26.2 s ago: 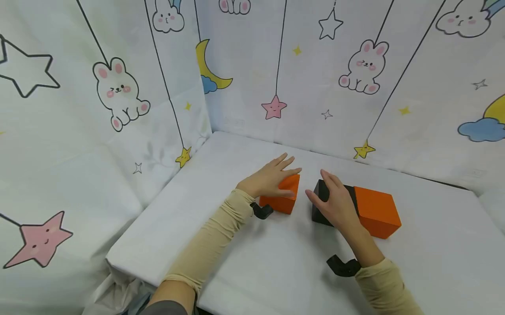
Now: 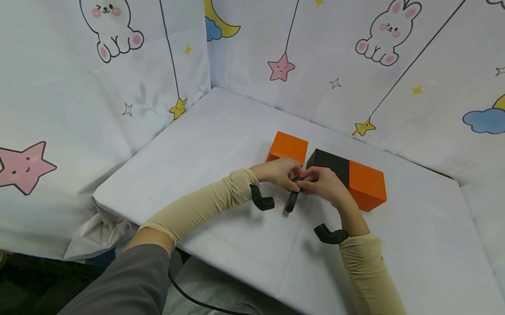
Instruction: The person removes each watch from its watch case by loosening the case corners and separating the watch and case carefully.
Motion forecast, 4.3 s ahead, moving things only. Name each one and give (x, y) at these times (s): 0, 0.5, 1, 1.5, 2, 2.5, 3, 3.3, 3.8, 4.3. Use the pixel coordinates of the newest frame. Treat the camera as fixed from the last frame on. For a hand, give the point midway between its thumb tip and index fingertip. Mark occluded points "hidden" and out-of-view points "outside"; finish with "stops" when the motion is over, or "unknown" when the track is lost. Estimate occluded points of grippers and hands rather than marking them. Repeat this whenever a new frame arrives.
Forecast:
black watch case: (327, 171) (327, 171) (327, 171) (327, 171) (330, 176) (324, 173) (317, 170) stops
left hand: (301, 186) (291, 187) (292, 184) (299, 177) (338, 179) unknown
right hand: (301, 181) (312, 173) (322, 169) (337, 161) (340, 166) (341, 165) (342, 168) (342, 178) (327, 183) (327, 181)

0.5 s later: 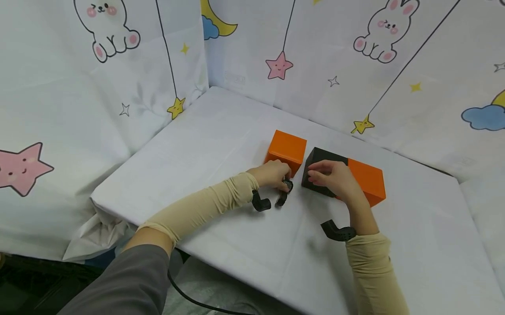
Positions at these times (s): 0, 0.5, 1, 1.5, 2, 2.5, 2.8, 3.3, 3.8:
left hand: (290, 186) (290, 183) (298, 176) (337, 177) unknown
right hand: (310, 172) (321, 167) (336, 159) (338, 164) (340, 163) (340, 167) (340, 177) (326, 182) (326, 180)

